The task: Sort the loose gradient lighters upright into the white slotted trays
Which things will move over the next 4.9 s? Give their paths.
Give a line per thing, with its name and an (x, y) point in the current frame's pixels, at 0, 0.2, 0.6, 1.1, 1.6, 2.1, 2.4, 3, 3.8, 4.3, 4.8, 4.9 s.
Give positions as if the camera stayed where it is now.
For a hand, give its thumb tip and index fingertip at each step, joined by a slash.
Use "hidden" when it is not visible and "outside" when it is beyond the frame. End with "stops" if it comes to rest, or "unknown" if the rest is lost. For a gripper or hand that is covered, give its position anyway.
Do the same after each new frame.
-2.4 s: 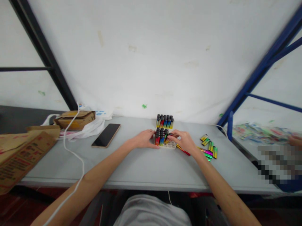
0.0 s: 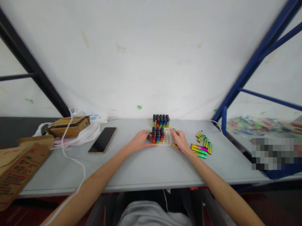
green-gold gradient lighter: (175, 132) (176, 134) (175, 132) (167, 139) (162, 139) stops
red-gold gradient lighter: (176, 146) (176, 146) (176, 146) (176, 146) (176, 146) (176, 146) (180, 145) (175, 127) (173, 133) (169, 131) (167, 131) (165, 133)
right hand: (170, 129)/(173, 138) (171, 131)/(175, 139) (170, 130)/(171, 136) (166, 136)/(171, 141) (161, 141)/(165, 144) (178, 143)/(181, 143) (178, 144)/(179, 143) (175, 120)/(173, 125) (168, 128)/(171, 136) (167, 128)/(166, 131) (165, 130)/(166, 133) (164, 132)/(164, 133)

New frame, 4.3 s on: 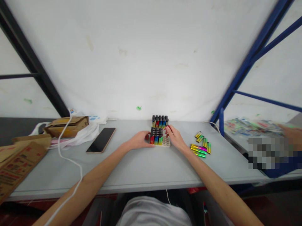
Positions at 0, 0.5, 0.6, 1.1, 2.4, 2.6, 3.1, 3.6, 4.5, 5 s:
silver-gold gradient lighter: (198, 134) (198, 134) (198, 134) hidden (172, 131) (172, 131) (172, 131) (171, 135) (165, 136) (164, 134)
right hand: (167, 127)/(165, 132) (165, 131)/(165, 133) (164, 132)/(164, 134) (181, 130)/(180, 129) (167, 128)/(171, 136) (168, 129)/(173, 137) (168, 128)/(169, 135) (168, 131)/(171, 137) (163, 136)/(166, 139) (199, 135)/(203, 135)

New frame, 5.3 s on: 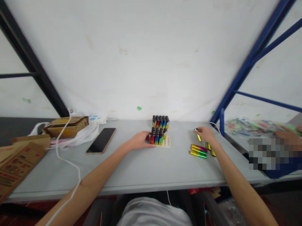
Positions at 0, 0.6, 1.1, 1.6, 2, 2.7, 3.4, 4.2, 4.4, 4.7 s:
green-gold gradient lighter: (198, 135) (173, 132) (173, 134) (174, 135) (172, 134) (165, 138) stops
magenta-gold gradient lighter: (200, 148) (200, 148) (200, 148) (200, 148) (200, 148) (200, 148) (199, 146) (174, 131) (172, 130) (172, 132)
right hand: (192, 130)/(196, 133) (173, 123)/(173, 135) (172, 128)/(175, 137) (171, 129)/(174, 137) (171, 129)/(168, 131) (166, 137)/(168, 140) (195, 146)/(195, 147) (172, 124)/(170, 132) (169, 127)/(170, 133) (167, 128)/(170, 137)

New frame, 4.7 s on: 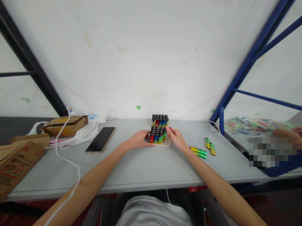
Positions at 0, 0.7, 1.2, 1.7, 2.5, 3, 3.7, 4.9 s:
magenta-gold gradient lighter: (171, 131) (172, 130) (165, 137) stops
green-gold gradient lighter: (207, 143) (207, 143) (207, 143) (207, 143) (207, 143) (196, 137) (177, 134) (175, 131)
green-gold gradient lighter: (199, 151) (199, 151) (199, 151) (199, 151) (188, 141) (190, 137) (173, 136) (171, 134)
green-gold gradient lighter: (200, 155) (200, 155) (200, 155) (200, 155) (186, 143) (189, 140) (175, 140) (173, 143)
right hand: (166, 127)/(169, 136) (169, 128)/(169, 131) (165, 137)/(166, 139) (173, 132)/(177, 139) (185, 144)/(183, 141) (186, 140)/(186, 134) (175, 131)/(174, 131) (174, 124)/(176, 134)

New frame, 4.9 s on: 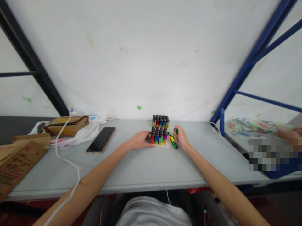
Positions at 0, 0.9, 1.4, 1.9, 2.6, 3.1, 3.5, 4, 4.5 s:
green-gold gradient lighter: (176, 132) (175, 132) (173, 132) (167, 140) stops
green-gold gradient lighter: (171, 134) (171, 134) (171, 134) (171, 134) (171, 134) (171, 134) (173, 131) (176, 129) (176, 131)
right hand: (175, 125)/(177, 135) (174, 127)/(176, 136) (171, 128)/(170, 130) (166, 137)/(170, 139) (166, 139)/(171, 143) (176, 129)/(175, 129) (172, 132)/(172, 132) (175, 122)/(173, 129) (170, 127)/(174, 136)

